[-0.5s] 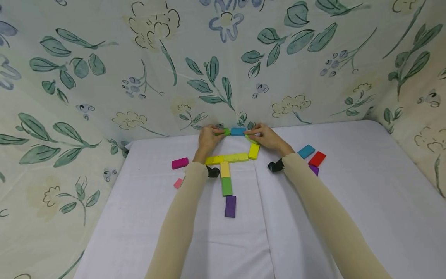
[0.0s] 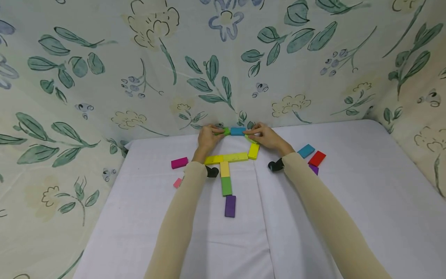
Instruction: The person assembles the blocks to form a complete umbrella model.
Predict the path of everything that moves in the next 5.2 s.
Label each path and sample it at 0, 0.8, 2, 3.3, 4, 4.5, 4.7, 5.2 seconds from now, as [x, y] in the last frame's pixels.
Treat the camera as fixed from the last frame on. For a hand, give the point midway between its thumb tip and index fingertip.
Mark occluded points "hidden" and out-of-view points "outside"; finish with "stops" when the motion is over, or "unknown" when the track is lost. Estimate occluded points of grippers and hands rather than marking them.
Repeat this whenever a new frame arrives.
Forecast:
magenta block: [180, 163] [180, 163] [181, 162] [205, 140] [207, 138] stops
left hand: [227, 133] [207, 135] [183, 163] [206, 140] [209, 140] [211, 140] stops

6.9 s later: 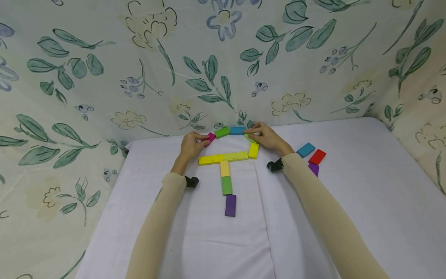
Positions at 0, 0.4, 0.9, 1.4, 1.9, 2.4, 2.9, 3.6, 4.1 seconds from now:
left hand: [212, 139] [212, 139] [212, 139] [211, 139] [210, 142] [214, 150] [228, 154] [251, 158] [259, 158]
right hand: [250, 133] [249, 133] [249, 133] [249, 132] [252, 132] [269, 133] [299, 140] [324, 151] [324, 148]

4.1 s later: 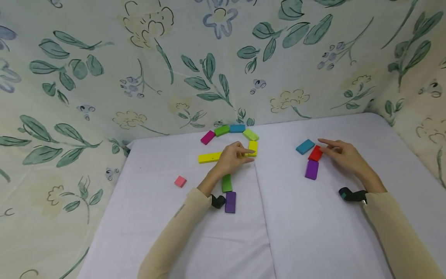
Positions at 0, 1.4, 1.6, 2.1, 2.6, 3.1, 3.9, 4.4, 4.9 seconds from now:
blue block: [305, 146] [307, 146] [306, 145] [305, 145] [291, 141] [247, 132] [188, 146] [188, 149] [191, 148]
left hand: [258, 156] [309, 148] [307, 147] [306, 146] [292, 141] [247, 133] [187, 147] [187, 150] [191, 149]
right hand: [324, 145] [327, 153] [326, 152] [327, 151] [321, 149] [292, 145] [253, 150] [251, 150] [250, 152]

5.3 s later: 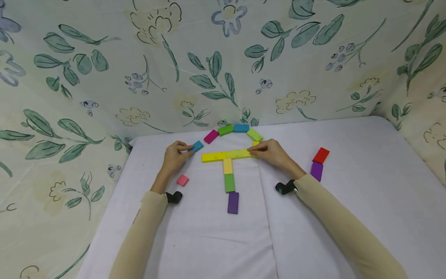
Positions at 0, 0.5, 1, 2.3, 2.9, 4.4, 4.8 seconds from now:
left hand: [196, 149] [199, 148] [201, 149] [203, 150] [203, 150] [203, 143] [206, 144]

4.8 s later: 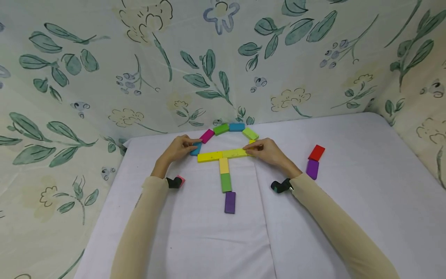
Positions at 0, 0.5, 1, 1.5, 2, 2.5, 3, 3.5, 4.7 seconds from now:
right hand: [249, 151] [249, 151] [250, 149] [253, 148] [254, 147] [252, 147] [258, 144] [255, 146] [253, 149]

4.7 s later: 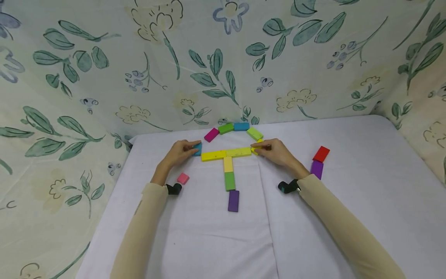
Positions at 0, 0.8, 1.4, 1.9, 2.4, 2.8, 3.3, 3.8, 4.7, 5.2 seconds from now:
left hand: [202, 146] [204, 147] [206, 146] [207, 145] [204, 144] [196, 153] [191, 167] [209, 163] [218, 157] [218, 158]
right hand: [258, 149] [259, 148] [259, 148] [257, 151] [258, 151] [258, 157] [245, 184] [239, 201] [237, 206] [235, 203]

